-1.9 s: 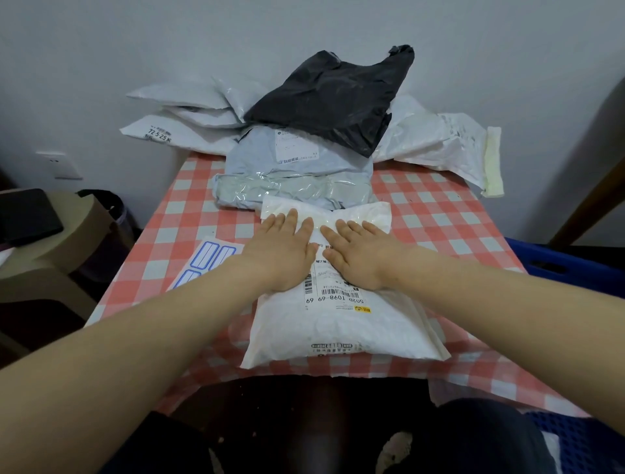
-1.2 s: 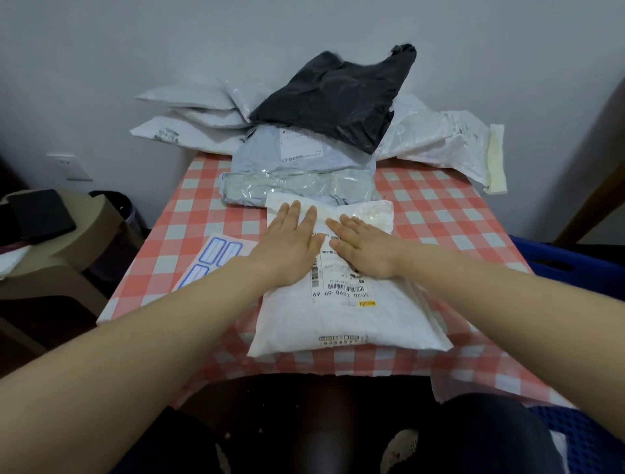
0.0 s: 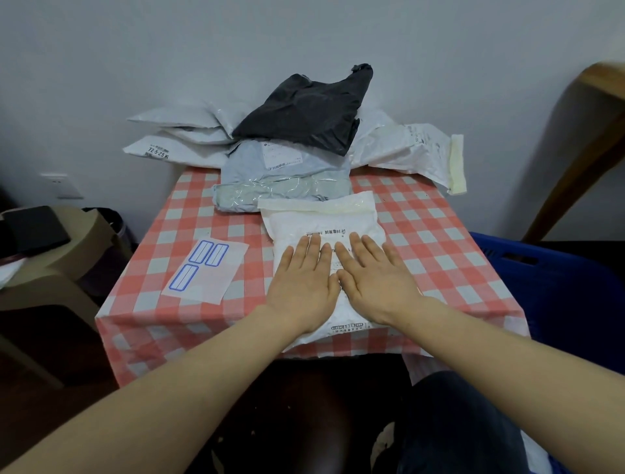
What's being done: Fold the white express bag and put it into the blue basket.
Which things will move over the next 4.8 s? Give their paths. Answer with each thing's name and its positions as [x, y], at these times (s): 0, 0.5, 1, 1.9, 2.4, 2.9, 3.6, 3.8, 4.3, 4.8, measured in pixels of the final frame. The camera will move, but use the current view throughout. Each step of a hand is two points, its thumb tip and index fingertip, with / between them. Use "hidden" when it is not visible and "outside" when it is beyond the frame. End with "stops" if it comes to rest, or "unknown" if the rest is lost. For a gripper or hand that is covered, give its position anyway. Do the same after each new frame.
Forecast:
left hand: [334, 268]/[325, 237] [333, 269]/[326, 237] [334, 268]/[326, 240] [333, 258]/[327, 235] [319, 235]/[308, 206] [316, 237]/[308, 214] [316, 239]/[306, 215] [317, 236]/[305, 211] [342, 270]/[332, 239] [345, 272]/[334, 240]
right hand: [341, 267]/[338, 238] [341, 267]/[337, 239] [338, 265]/[337, 240] [343, 257]/[339, 252] [325, 232]/[326, 212] [323, 234]/[322, 219] [324, 236]/[322, 221] [330, 217]/[329, 204] [347, 264]/[346, 236] [344, 263]/[344, 239]

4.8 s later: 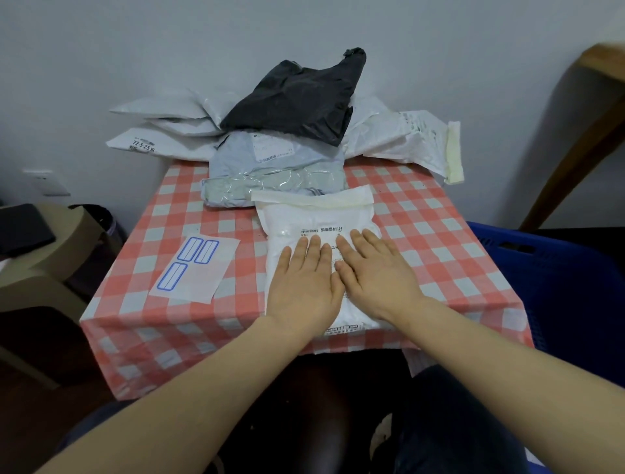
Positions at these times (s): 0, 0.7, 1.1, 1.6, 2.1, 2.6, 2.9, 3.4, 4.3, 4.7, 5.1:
left hand: [339, 267]/[327, 234] [323, 241]/[303, 208] [322, 242]/[303, 211] [323, 242]/[304, 214] [324, 242]/[305, 212] [298, 215]/[287, 186] [296, 228]/[282, 205] [296, 228]/[284, 206] [318, 264]/[309, 233] [319, 263]/[309, 236] [310, 247]/[306, 229]
right hand: [338, 258]/[338, 232] [335, 232]/[332, 211] [331, 236]/[328, 215] [331, 236]/[328, 218] [330, 240]/[333, 215] [321, 214]/[317, 191] [307, 232]/[303, 213] [308, 231]/[303, 213] [329, 268]/[323, 239] [328, 266]/[321, 243] [334, 227]/[329, 215]

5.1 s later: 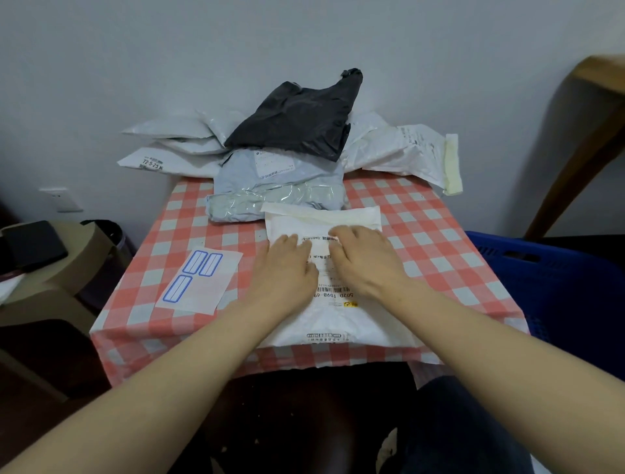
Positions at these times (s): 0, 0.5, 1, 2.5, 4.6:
white express bag with yellow-marked label: [328, 274] [326, 275] [326, 275] [458, 232] [503, 319]
left hand: [310, 259]/[306, 242] [311, 254]/[303, 227] [312, 255]/[304, 229] [424, 193]/[408, 207] [535, 286]/[539, 281]
right hand: [332, 240]/[329, 228] [322, 251]/[317, 231] [320, 252]/[317, 232] [520, 242]/[500, 229] [508, 345]/[520, 353]

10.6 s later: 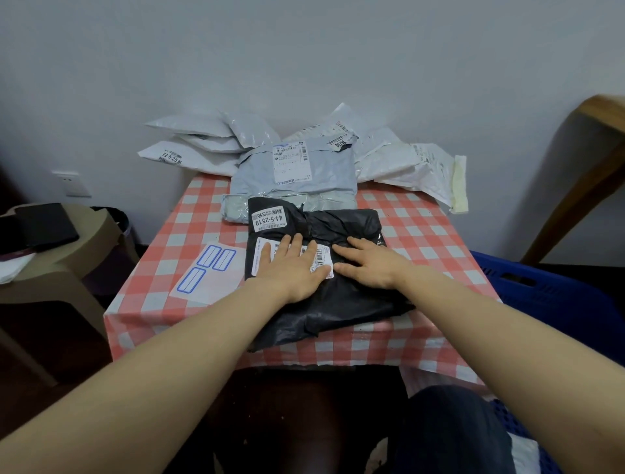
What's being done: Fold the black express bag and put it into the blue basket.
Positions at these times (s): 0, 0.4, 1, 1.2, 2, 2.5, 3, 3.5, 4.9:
left hand: [327, 261]/[314, 239] [331, 248]/[318, 219] [329, 259]/[313, 232] [332, 272]/[322, 241] [304, 305]/[298, 260] [311, 277]/[291, 273] [313, 281]/[305, 253] [307, 270]/[299, 229] [337, 299]/[332, 258]
right hand: [334, 264]/[334, 248] [328, 239]/[319, 214] [330, 254]/[318, 226] [334, 273]/[328, 237] [315, 311]/[313, 268] [306, 281]/[313, 274] [315, 307]/[312, 249] [311, 284]/[312, 229] [345, 300]/[346, 259]

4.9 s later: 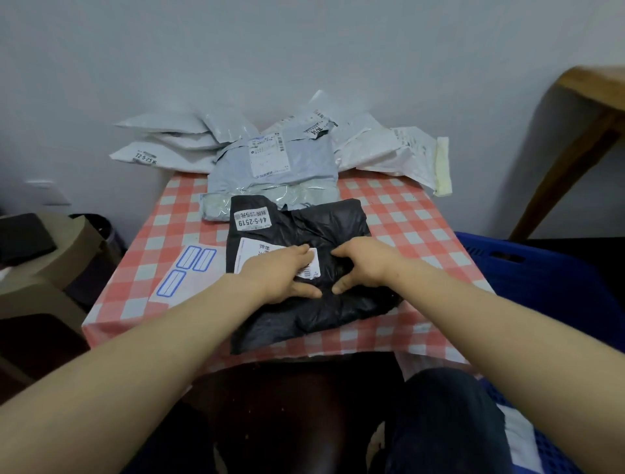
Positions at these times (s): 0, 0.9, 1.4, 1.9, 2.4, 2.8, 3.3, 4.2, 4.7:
black express bag: [304, 269] [301, 271] [303, 273] [319, 252] [323, 249] [322, 257] [326, 261] stops
left hand: [322, 292]/[315, 251] [292, 265]/[287, 245] [286, 270]/[274, 228] [283, 253]/[281, 213] [280, 282]/[280, 252] [307, 244]/[302, 220] [309, 259]/[307, 235] [318, 239]/[314, 217] [316, 266]/[306, 239]
right hand: [329, 292]/[330, 251] [315, 260]/[322, 236] [296, 256]/[288, 221] [309, 223]/[304, 184] [287, 280]/[290, 258] [311, 255]/[310, 229] [310, 266]/[309, 241] [316, 244]/[327, 220] [320, 270]/[324, 246]

